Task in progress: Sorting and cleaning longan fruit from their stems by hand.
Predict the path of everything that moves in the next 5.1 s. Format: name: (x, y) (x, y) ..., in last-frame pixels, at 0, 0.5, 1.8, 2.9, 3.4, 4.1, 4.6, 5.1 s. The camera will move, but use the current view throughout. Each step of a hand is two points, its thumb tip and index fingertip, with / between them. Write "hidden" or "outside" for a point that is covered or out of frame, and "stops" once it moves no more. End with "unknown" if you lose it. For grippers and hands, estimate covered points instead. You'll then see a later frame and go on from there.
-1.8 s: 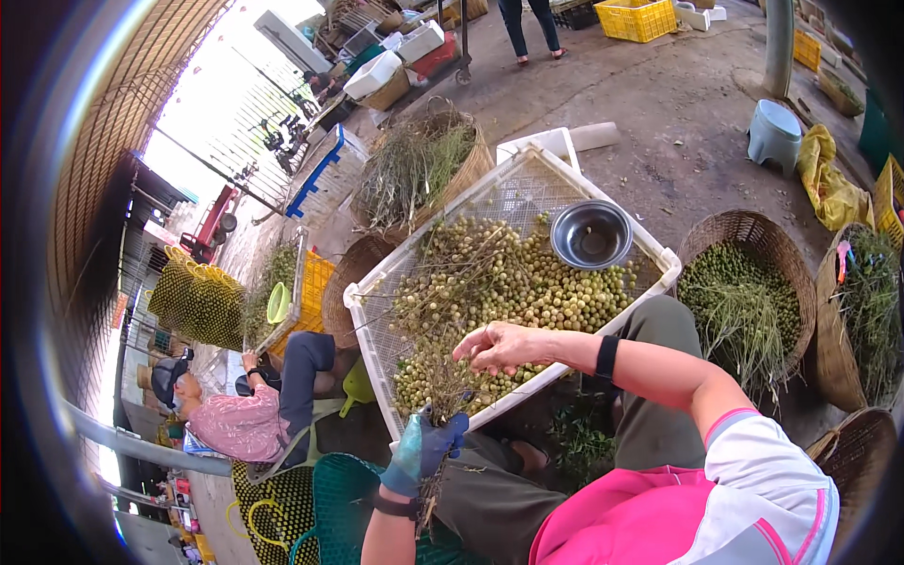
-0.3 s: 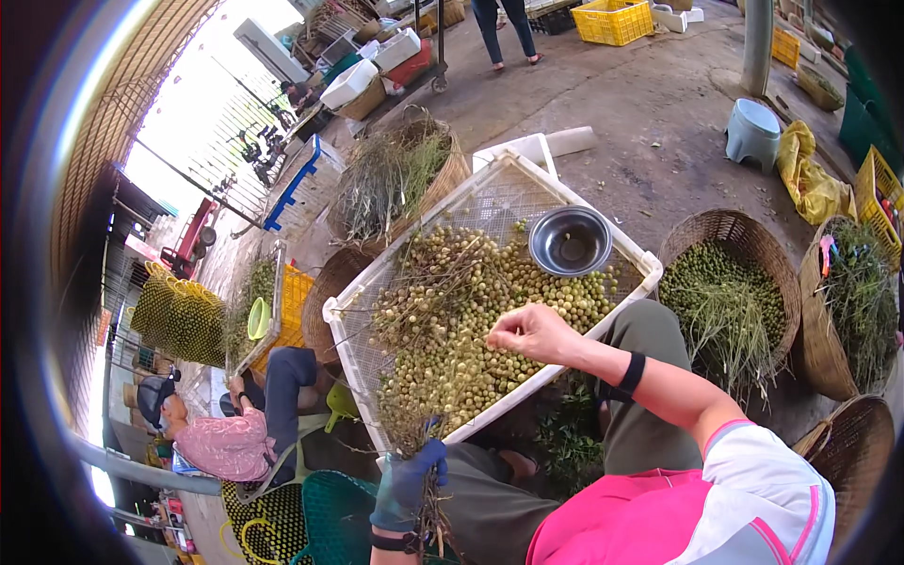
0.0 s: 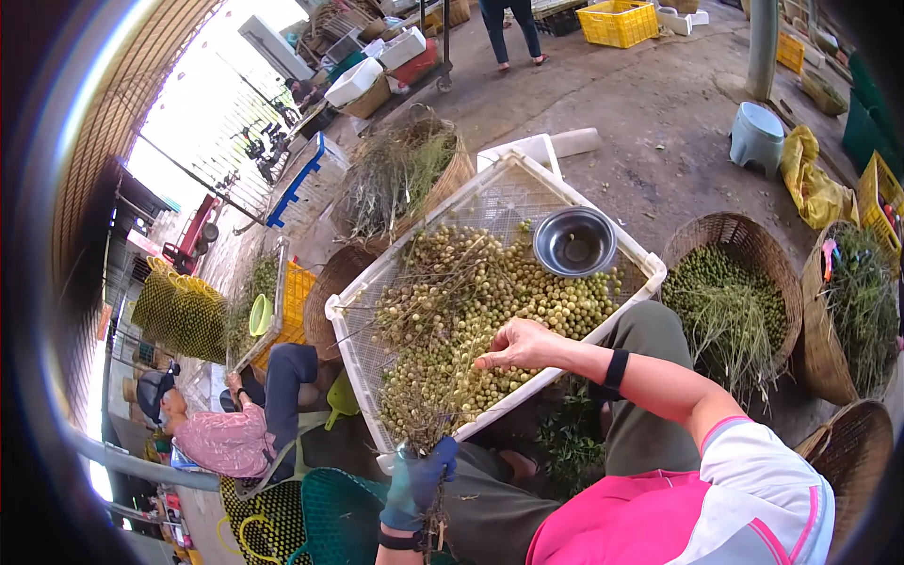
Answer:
bunch of longan stems with fruit: (424, 421) (427, 419) (429, 423) (438, 428) (446, 420) (444, 419) (444, 422) (457, 416)
left hand: (452, 443)/(448, 441) (453, 441)/(449, 443) (446, 443)/(445, 445) (453, 455)/(453, 451) (464, 449)/(466, 454) (465, 440)/(466, 449) stops
right hand: (478, 363)/(500, 362) (495, 361)/(497, 366) (529, 294)/(522, 302) (526, 341)/(516, 344) (518, 330)/(511, 331) (543, 307)/(533, 317) (528, 330)/(524, 338) (543, 304)/(532, 301)

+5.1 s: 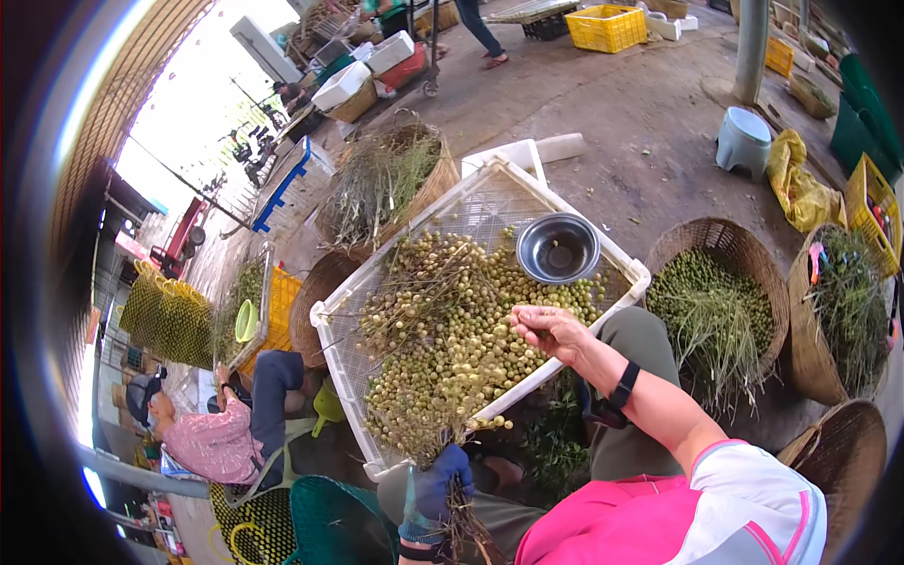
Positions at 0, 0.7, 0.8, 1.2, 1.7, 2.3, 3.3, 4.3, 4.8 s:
bunch of longan stems with fruit: (441, 424) (446, 422) (445, 421) (452, 410) (448, 415) (447, 408) (440, 412) (437, 415) (446, 411)
left hand: (455, 449)/(457, 456) (422, 454)/(449, 443) (428, 453)/(454, 441) (435, 440)/(457, 432) (432, 444)/(455, 436) (439, 441)/(457, 421) (433, 444)/(449, 426) (428, 449)/(452, 425) (429, 445)/(448, 436)
right hand: (525, 310)/(515, 308) (489, 341)/(480, 351) (487, 344)/(481, 354) (515, 319)/(506, 328) (476, 374)/(483, 387) (492, 359)/(488, 368) (460, 383)/(456, 390) (472, 384)/(460, 389) (450, 398)/(453, 412)

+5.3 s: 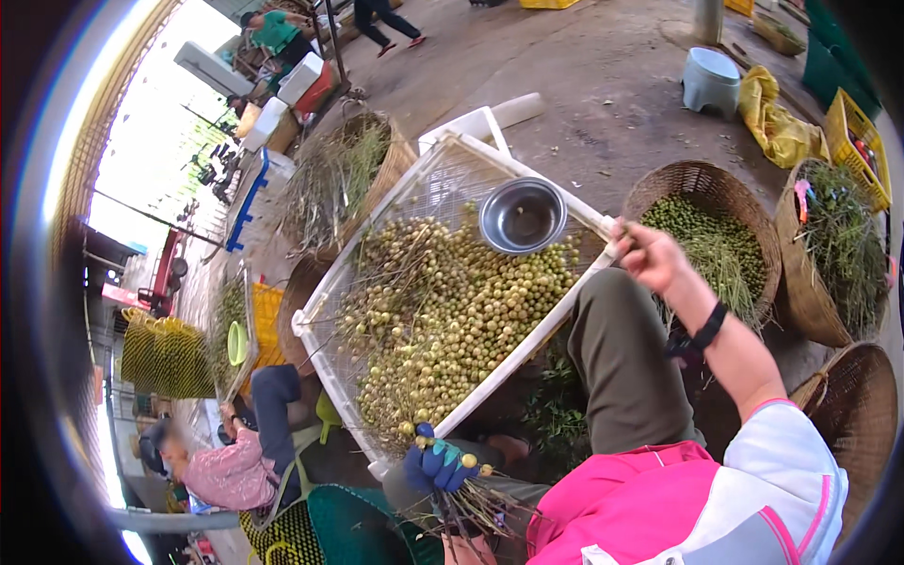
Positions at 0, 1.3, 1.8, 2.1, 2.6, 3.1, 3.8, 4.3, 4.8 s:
bunch of longan stems with fruit: (411, 417) (432, 403) (433, 404) (435, 400) (430, 402) (432, 405) (430, 411) (435, 414) (437, 405)
left hand: (410, 460)/(422, 445) (432, 453)/(449, 432) (424, 445)/(448, 431) (424, 439)/(450, 428) (433, 434)/(459, 425) (437, 435)/(463, 425) (424, 442)/(451, 432) (430, 443)/(459, 434) (429, 435)/(455, 424)
right hand: (627, 226)/(616, 226) (470, 333)/(478, 334) (503, 287)/(497, 297) (466, 329)/(469, 336) (457, 339)/(464, 345) (468, 335)/(467, 343) (455, 342)/(451, 347) (470, 327)/(485, 345) (473, 328)/(470, 334)

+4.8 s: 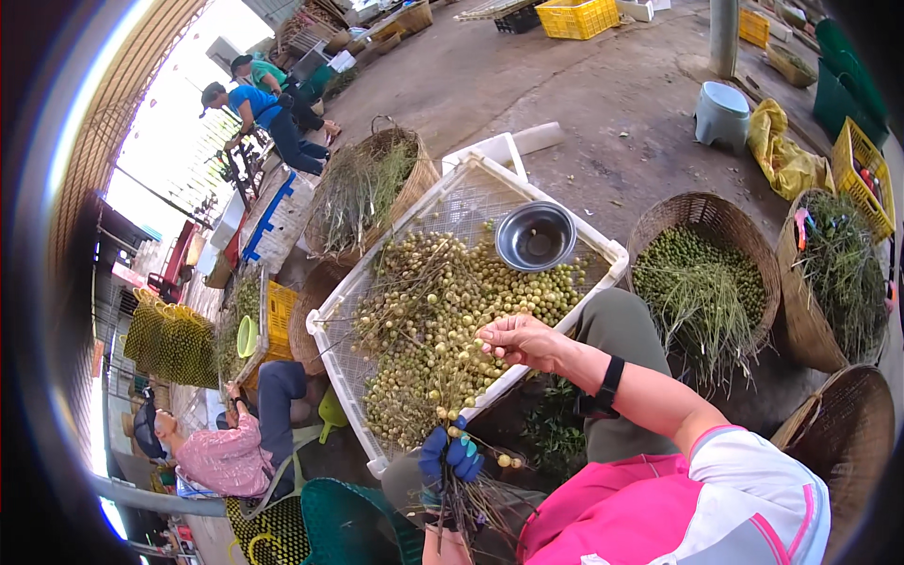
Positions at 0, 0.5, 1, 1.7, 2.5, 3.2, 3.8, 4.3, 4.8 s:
bunch of longan stems with fruit: (446, 401) (443, 406) (441, 407) (437, 407) (417, 421) (441, 410) (430, 408) stops
left hand: (436, 429)/(462, 421) (426, 436)/(454, 432) (426, 436)/(453, 431) (424, 436)/(450, 433) (407, 451)/(430, 449) (425, 450)/(448, 441) (417, 444)/(441, 434) stops
right hand: (486, 334)/(483, 339) (468, 357)/(471, 368) (474, 362)/(484, 348) (492, 341)/(487, 352) (504, 312)/(499, 325) (479, 356)/(467, 355) (482, 350)/(469, 352) (473, 352)/(475, 362) (487, 332)/(479, 340)

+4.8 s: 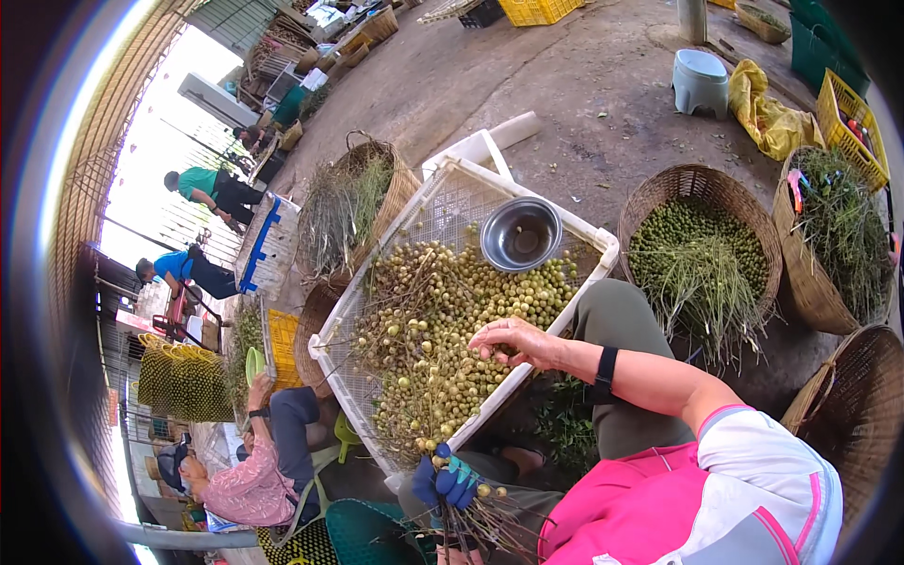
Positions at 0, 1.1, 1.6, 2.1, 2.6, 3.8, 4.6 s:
bunch of longan stems with fruit: (431, 427) (446, 415) (445, 413) (460, 413) (462, 419) (424, 419) (431, 420)
left hand: (419, 458)/(443, 450) (435, 448)/(461, 439) (430, 446)/(456, 442) (448, 447)/(476, 447) (448, 453)/(475, 453) (413, 448)/(437, 441) (422, 452)/(432, 450)
right hand: (481, 338)/(475, 346) (449, 315)/(451, 321) (485, 272)/(476, 270) (463, 301)/(463, 320) (497, 281)/(486, 291) (513, 312)/(512, 328) (518, 292)/(516, 299)

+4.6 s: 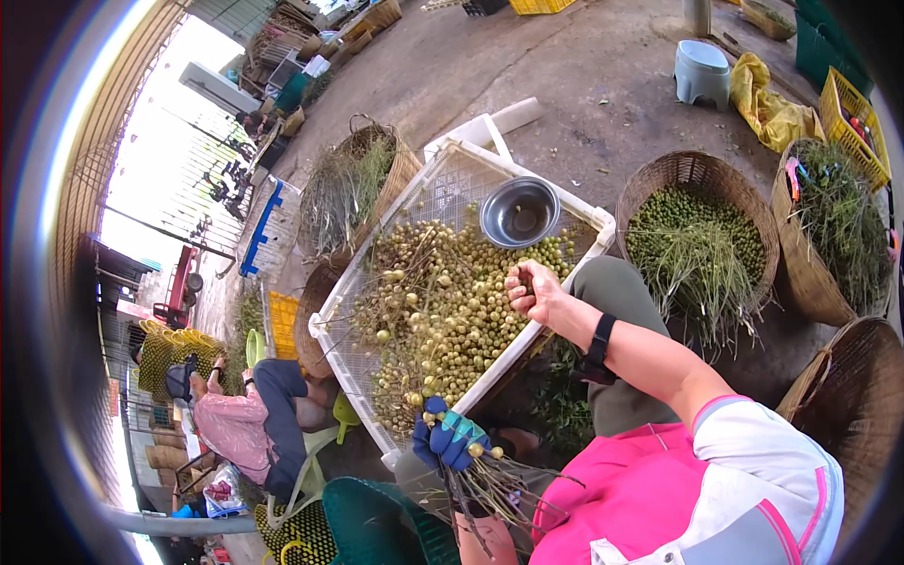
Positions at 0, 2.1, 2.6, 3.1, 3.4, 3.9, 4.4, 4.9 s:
bunch of longan stems with fruit: (427, 387) hidden hidden (445, 376) (438, 376) (424, 388) (410, 390) (402, 391)
right hand: (516, 268)/(513, 274) (463, 361)/(460, 372) (445, 385)/(442, 389) (468, 369)/(463, 376) (496, 335)/(478, 345) (531, 310)/(518, 310) (674, 184)/(666, 182) (520, 313)/(508, 303)

